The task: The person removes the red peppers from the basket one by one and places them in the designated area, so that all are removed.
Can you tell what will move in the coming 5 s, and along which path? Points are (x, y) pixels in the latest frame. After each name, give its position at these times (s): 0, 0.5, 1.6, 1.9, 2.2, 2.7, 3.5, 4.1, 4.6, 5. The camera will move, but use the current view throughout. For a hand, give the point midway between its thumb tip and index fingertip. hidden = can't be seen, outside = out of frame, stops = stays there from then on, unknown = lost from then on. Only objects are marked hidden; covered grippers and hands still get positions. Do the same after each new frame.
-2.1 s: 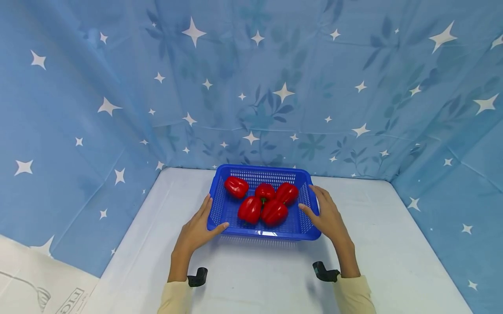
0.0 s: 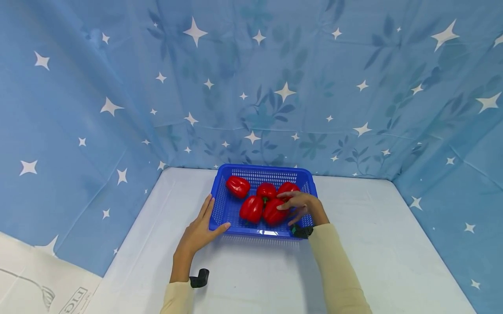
red bell pepper: (275, 212) (274, 213) (276, 215) (277, 214) (279, 215) (282, 209) (284, 205) (287, 202) (291, 196) (298, 192)
right hand: (281, 204) (280, 206) (284, 210) (285, 211) (287, 212) (287, 204) (288, 199) (290, 196) (295, 189) (300, 186)

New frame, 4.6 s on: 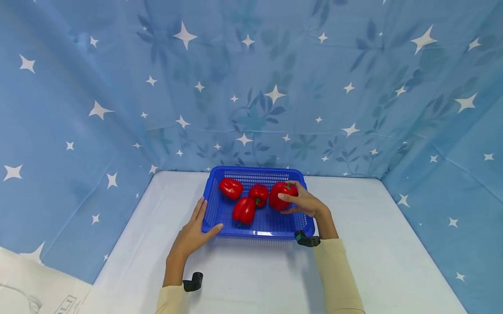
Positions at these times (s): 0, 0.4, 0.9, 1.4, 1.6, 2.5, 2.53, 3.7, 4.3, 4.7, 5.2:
red bell pepper: (282, 196) (289, 191) (308, 182) (329, 189) (329, 193) stops
right hand: (286, 189) (291, 186) (313, 177) (334, 183) (336, 189) (331, 191) (331, 191) (333, 192) (336, 194) (342, 195) (356, 182)

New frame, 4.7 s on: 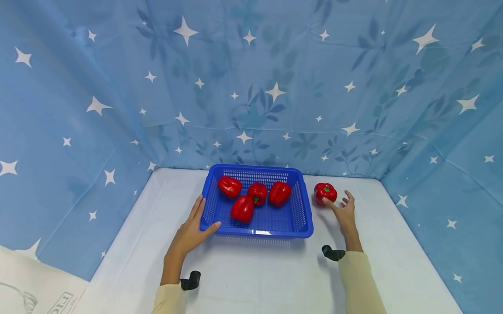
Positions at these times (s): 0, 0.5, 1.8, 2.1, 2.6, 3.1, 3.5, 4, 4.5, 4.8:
right hand: (341, 195) (355, 182) (309, 160) (298, 167) (293, 174) (289, 182) (286, 187) (285, 189) stops

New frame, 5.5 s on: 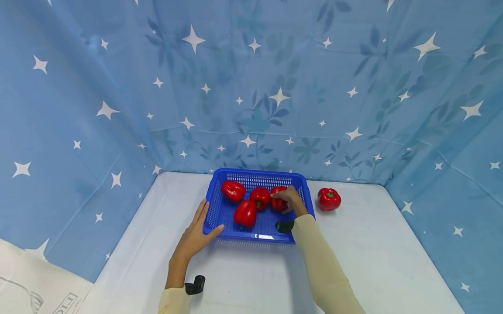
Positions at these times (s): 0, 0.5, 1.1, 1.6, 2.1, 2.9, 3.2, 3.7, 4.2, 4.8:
red bell pepper: (280, 199) (279, 199) (278, 198) (280, 196) (281, 194) (286, 189) (287, 187) (288, 185) (302, 176) (328, 171)
right hand: (284, 194) (284, 194) (284, 194) (284, 192) (286, 190) (289, 183) (289, 181) (293, 177) (309, 171) (338, 166)

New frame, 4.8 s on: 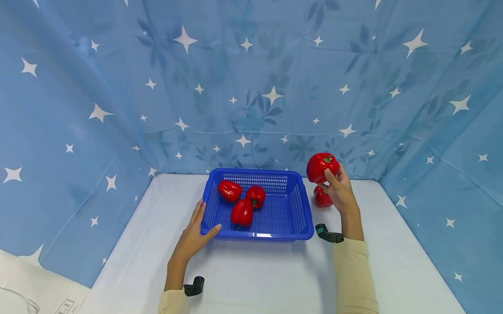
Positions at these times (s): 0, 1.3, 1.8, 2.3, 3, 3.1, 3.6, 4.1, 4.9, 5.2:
red bell pepper: (322, 168) (355, 193) (349, 197) stops
right hand: (332, 163) (365, 188) (358, 194) (359, 197) (354, 194) (353, 194) (355, 195) (356, 197) (361, 206) (363, 210)

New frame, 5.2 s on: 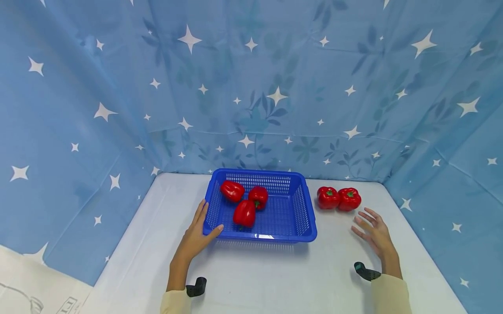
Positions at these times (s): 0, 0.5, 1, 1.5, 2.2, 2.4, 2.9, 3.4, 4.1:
right hand: (367, 213) (355, 211) (325, 190) (295, 182) (272, 187) (268, 189) (264, 193) (259, 195) (260, 195)

